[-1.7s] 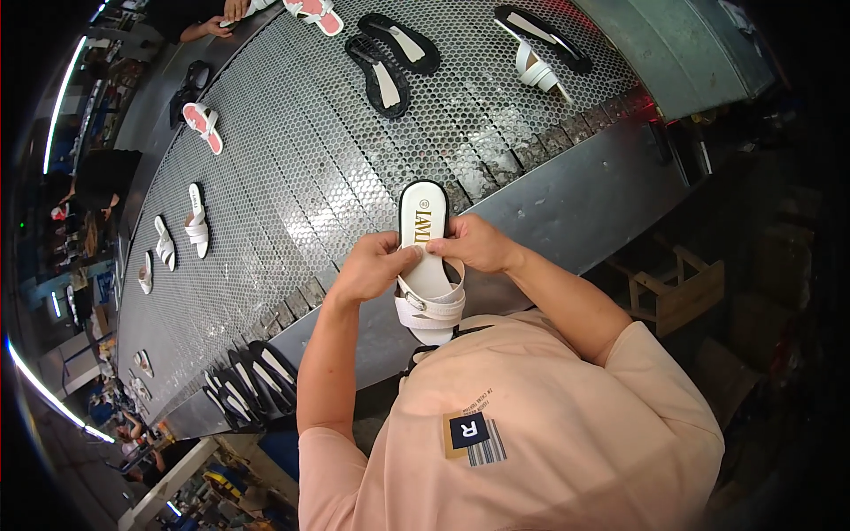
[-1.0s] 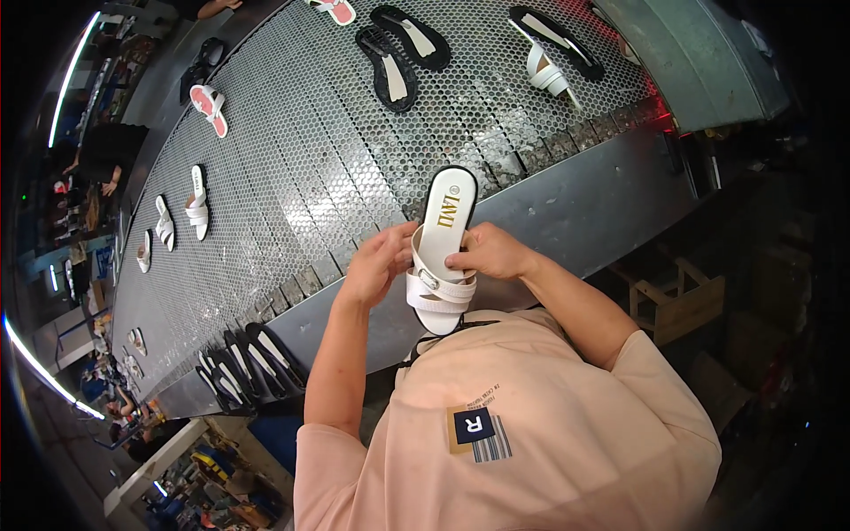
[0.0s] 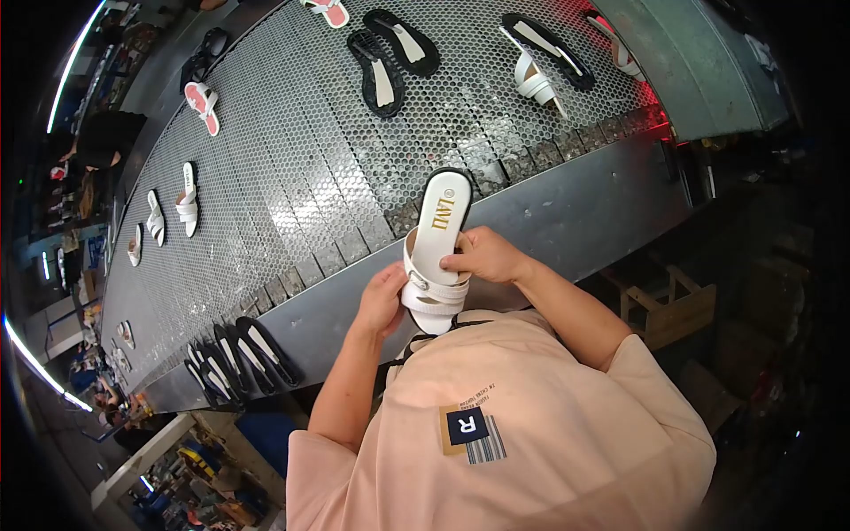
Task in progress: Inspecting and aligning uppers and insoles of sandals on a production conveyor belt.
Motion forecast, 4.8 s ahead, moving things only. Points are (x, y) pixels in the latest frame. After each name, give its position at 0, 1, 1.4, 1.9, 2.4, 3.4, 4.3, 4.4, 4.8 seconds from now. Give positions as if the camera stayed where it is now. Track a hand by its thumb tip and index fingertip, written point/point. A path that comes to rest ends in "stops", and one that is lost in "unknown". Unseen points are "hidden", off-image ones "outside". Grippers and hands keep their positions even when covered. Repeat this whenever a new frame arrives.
white sandal with black sole: (437, 254) (453, 235) (396, 216) (315, 78) stops
white buckled sandal upper: (534, 76) (534, 76) (534, 76) (534, 76) (535, 81) (449, 221) (519, 187) (551, 185) (611, 188)
black sole with pale strip: (549, 49) (549, 49) (549, 49) (549, 49) (549, 49) (542, 47) (557, 240) (525, 204) (530, 215)
left hand: (405, 264)/(421, 262) (450, 284)/(445, 271) (392, 252)/(393, 243) (353, 203)/(353, 203) (422, 241)/(405, 231) (466, 250)/(468, 248) (527, 221)/(531, 218) (553, 226)/(554, 227) (493, 185)/(464, 177)
right hand: (442, 263)/(431, 253) (458, 244)/(450, 235) (497, 237)/(492, 239) (528, 209)/(539, 192) (557, 116)/(559, 103) (565, 84)/(584, 57) (545, 223)/(537, 210) (548, 213)/(534, 209) (607, 199)/(593, 198)

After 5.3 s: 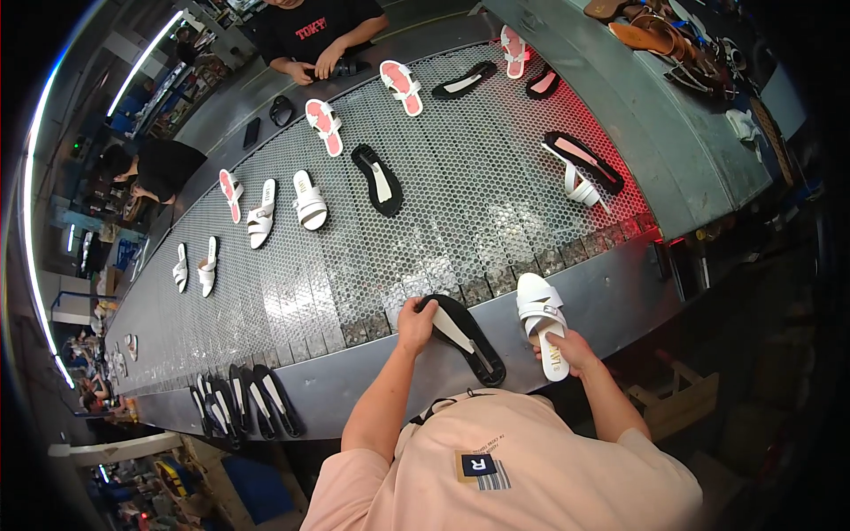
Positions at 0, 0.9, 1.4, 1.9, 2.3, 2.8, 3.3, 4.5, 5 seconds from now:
white buckled sandal upper: (543, 324) (536, 322) (493, 328) (495, 328) (500, 326) (501, 328) (507, 337) (516, 327) (523, 323)
black sole with pale strip: (461, 339) (474, 333) (473, 322) (483, 322) (493, 320) (499, 323) (509, 326) (521, 324) (532, 323)
left hand: (435, 303)/(430, 303) (437, 295)/(443, 286) (460, 302)/(457, 279) (471, 299)/(465, 281) (473, 293)/(471, 280) (474, 296)/(470, 285) (483, 312)/(479, 306) (539, 347)/(550, 315) (541, 344)/(554, 318)
right hand: (548, 334)/(540, 334) (542, 335)/(534, 337) (503, 339)/(498, 344) (505, 345)/(499, 346) (510, 343)/(503, 342) (512, 344)/(506, 341) (518, 345)/(512, 343) (546, 334)/(548, 339) (560, 350)/(560, 318)

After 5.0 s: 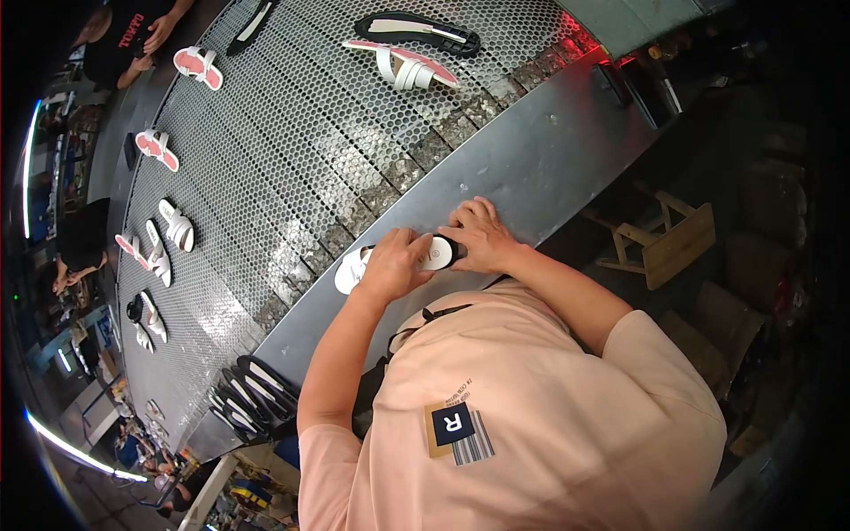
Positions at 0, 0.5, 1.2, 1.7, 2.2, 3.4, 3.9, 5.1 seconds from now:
white buckled sandal upper: (390, 263) (397, 256) (409, 246) (416, 241) (426, 235) (444, 229) (469, 184) (528, 144)
black sole with pale strip: (401, 259) (408, 254) (418, 244) (425, 239) (434, 231) (445, 224) (469, 184) (529, 144)
right hand: (457, 266)/(443, 231) (455, 262)/(448, 230) (463, 253)/(457, 223) (470, 250)/(465, 216) (481, 228)/(483, 215) (478, 186)/(472, 170) (454, 125)/(450, 141) (514, 136)/(500, 135)

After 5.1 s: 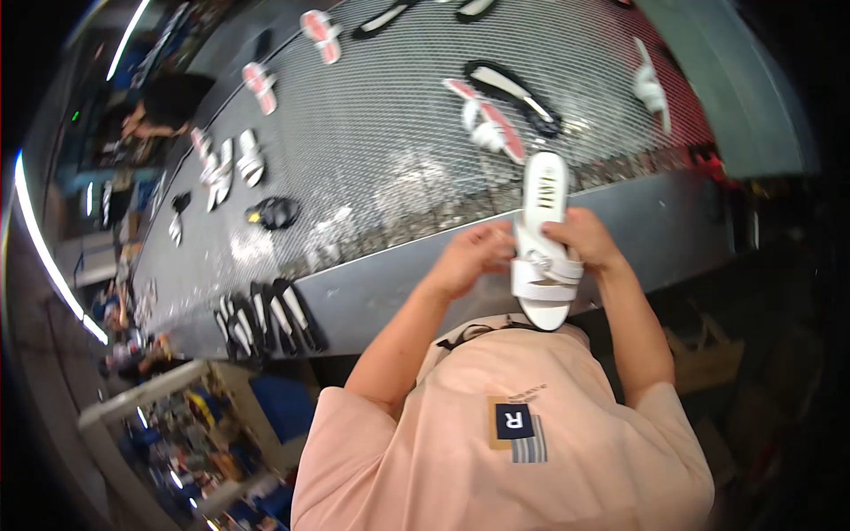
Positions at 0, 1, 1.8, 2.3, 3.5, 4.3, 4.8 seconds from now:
white buckled sandal upper: (545, 244) (524, 225) (372, 69) stops
black sole with pale strip: (545, 244) (524, 228) (372, 71) stops
white buckled sandal upper: (485, 122) (485, 122) (485, 122) (485, 122) (457, 231) (623, 227) (591, 226)
black sole with pale strip: (513, 96) (513, 96) (513, 96) (513, 96) (547, 244) (555, 245) (558, 220)
left hand: (504, 240)/(512, 236) (505, 241)/(508, 241) (449, 264)/(456, 263) (480, 205)/(478, 207) (407, 235)/(402, 229) (517, 212)/(497, 209) (532, 179)/(532, 170)
right hand: (540, 230)/(532, 223) (565, 245)/(541, 243) (435, 176)/(441, 165) (535, 181)/(546, 147) (574, 271)/(581, 222) (627, 245)/(622, 240) (596, 247)/(588, 245)

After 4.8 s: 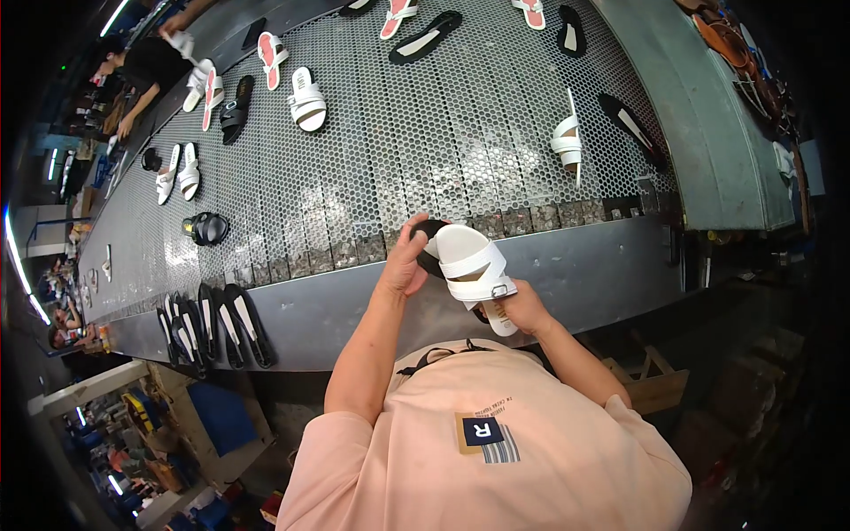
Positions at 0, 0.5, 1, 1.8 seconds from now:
white buckled sandal upper: (477, 276) (478, 266) (490, 264) (500, 268)
black sole with pale strip: (446, 268) (464, 261) (474, 262) (487, 266)
left hand: (424, 229)/(430, 218) (457, 240)/(449, 214) (464, 237)/(457, 214) (468, 242)/(463, 226)

